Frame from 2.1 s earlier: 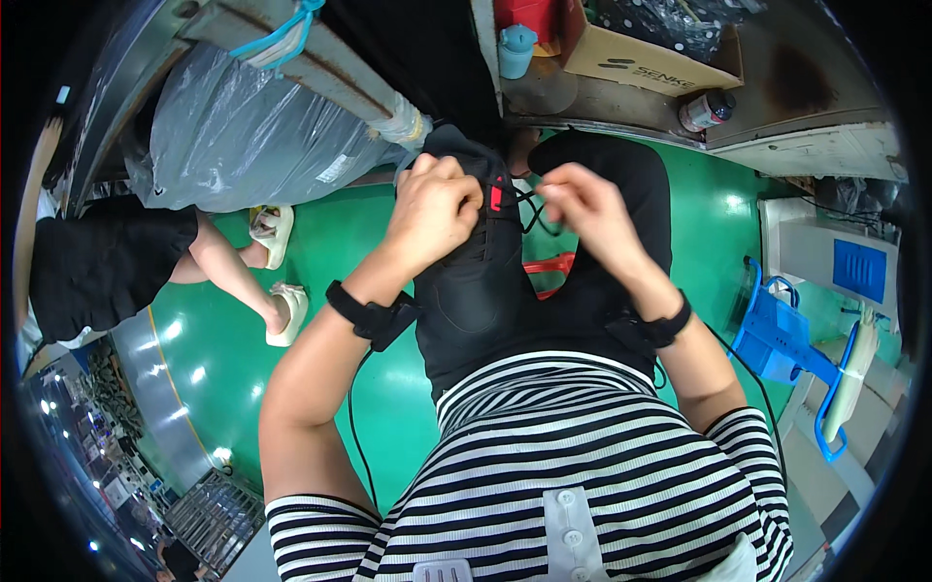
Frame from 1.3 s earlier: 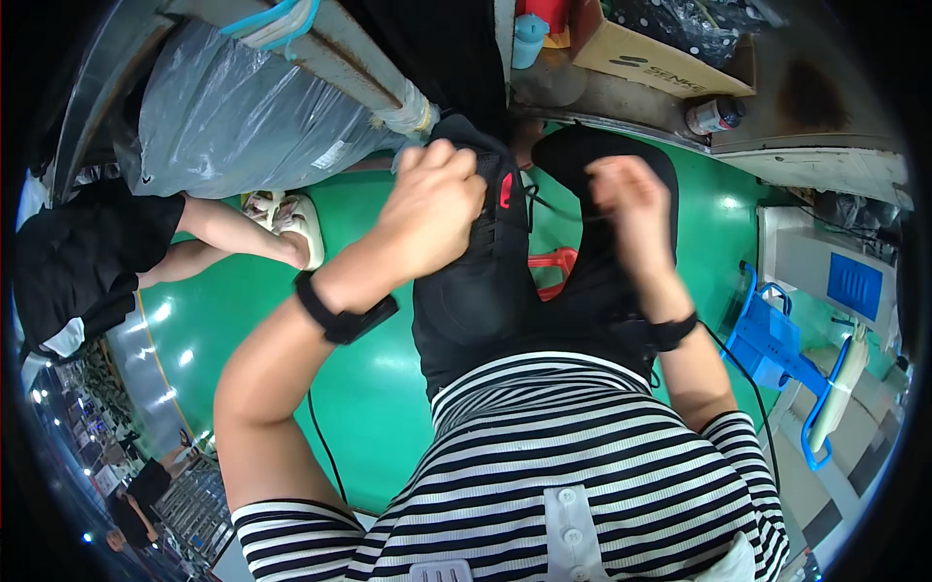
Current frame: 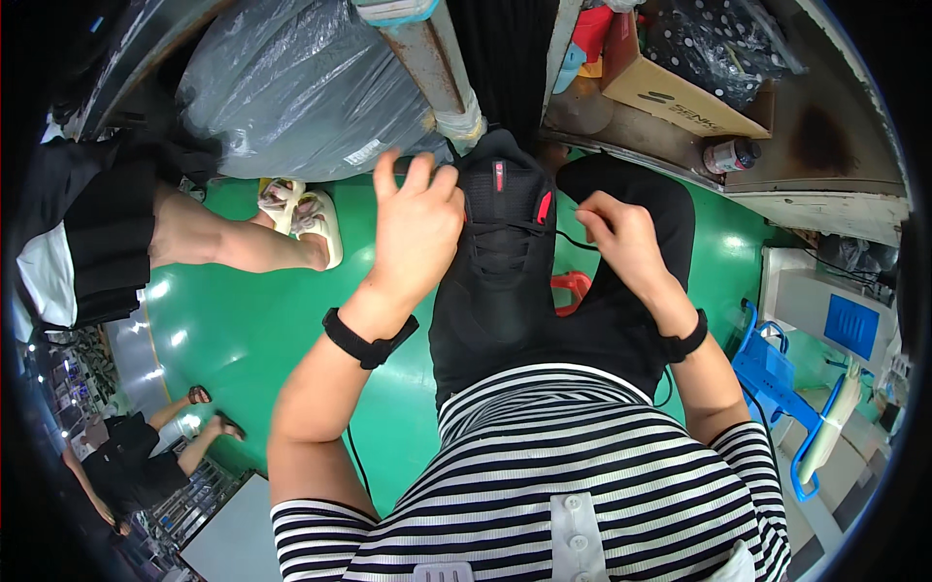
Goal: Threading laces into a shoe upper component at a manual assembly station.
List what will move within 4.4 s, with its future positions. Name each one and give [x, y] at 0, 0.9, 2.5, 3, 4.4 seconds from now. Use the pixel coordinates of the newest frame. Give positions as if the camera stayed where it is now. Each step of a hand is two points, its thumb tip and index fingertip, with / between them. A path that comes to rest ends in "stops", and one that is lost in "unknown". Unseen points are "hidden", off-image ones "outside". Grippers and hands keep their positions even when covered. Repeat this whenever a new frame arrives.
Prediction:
black shoe upper with red tabs: [502, 226] [509, 244] [515, 226] hidden hidden
left hand: [445, 207]/[445, 202] [483, 209]/[490, 192] [480, 202]/[471, 200] [414, 195]/[422, 195] unknown
right hand: [585, 214]/[588, 216] [568, 198]/[575, 197] [506, 208]/[502, 184] [426, 193]/[438, 200] unknown

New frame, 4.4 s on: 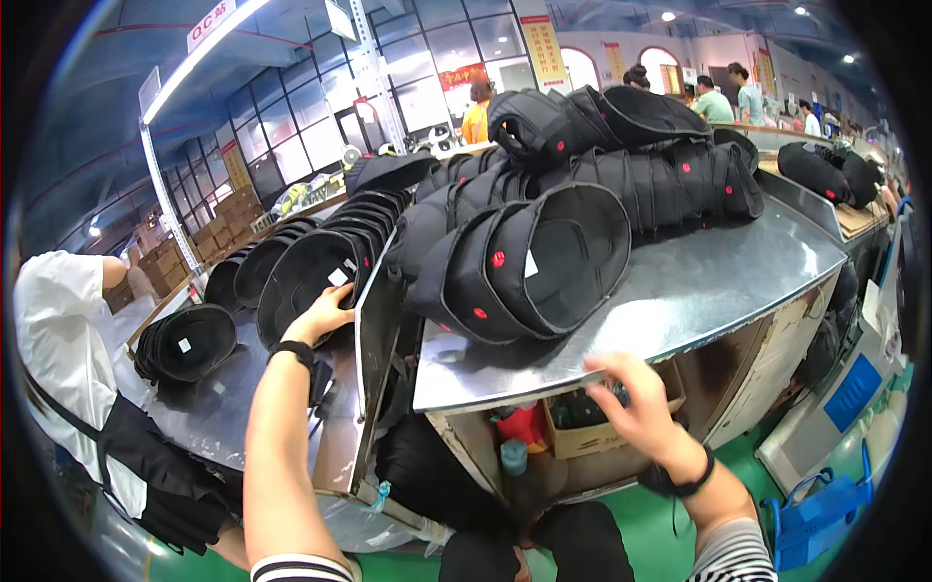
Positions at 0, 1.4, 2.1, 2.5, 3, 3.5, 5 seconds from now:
black shoe upper with red tabs: [561, 259] outside outside [476, 578] [476, 578] [476, 578] outside
black shoelace: hidden hidden [450, 485] outside [664, 463] [765, 471] outside
small white sticker: [530, 263] hidden hidden outside hidden hidden hidden
left hand: [364, 315]/[351, 283] [455, 569]/[420, 538] [448, 566]/[429, 553] [303, 562]/[321, 568] [389, 469]/[402, 456] [424, 451]/[438, 437] outside
right hand: [588, 393]/[589, 362] [499, 522]/[503, 508] [468, 500]/[472, 495] outside [673, 459]/[666, 455] [799, 415]/[797, 408] outside

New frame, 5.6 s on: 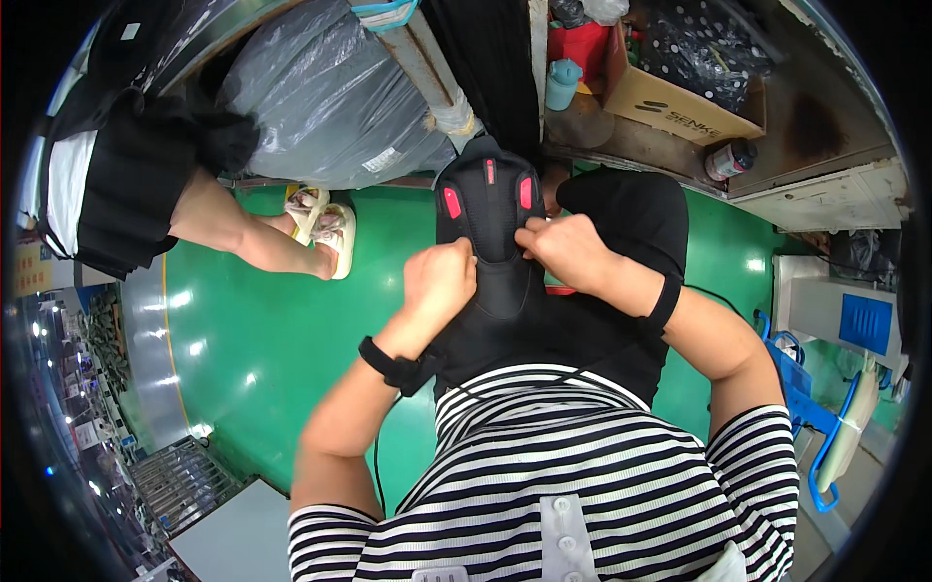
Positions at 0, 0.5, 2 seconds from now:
black shoelace: [521, 250] [513, 235] [498, 236]
left hand: [469, 263]/[464, 265] [474, 280]/[484, 260] [484, 225]/[487, 224]
right hand: [530, 255]/[531, 245] [547, 268]/[536, 250] [501, 241]/[497, 234]

